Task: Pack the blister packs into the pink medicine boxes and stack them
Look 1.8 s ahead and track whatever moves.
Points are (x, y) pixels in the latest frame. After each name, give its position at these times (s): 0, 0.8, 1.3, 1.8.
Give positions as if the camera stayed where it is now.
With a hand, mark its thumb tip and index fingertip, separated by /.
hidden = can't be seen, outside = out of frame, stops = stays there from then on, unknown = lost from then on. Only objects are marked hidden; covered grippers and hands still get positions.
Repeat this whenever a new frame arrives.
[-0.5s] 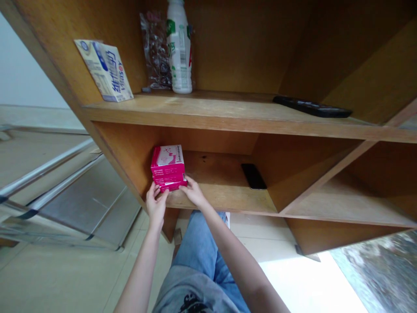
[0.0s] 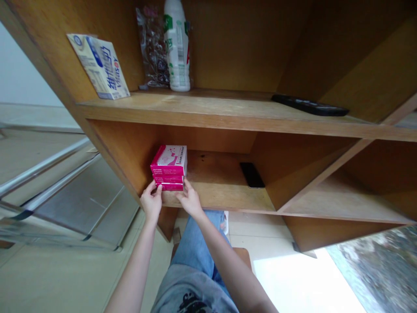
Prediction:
left hand: (161, 186)/(156, 179) (168, 188)/(153, 176) stops
right hand: (175, 194)/(181, 176) (178, 196)/(186, 172) (246, 179)/(254, 167) unknown

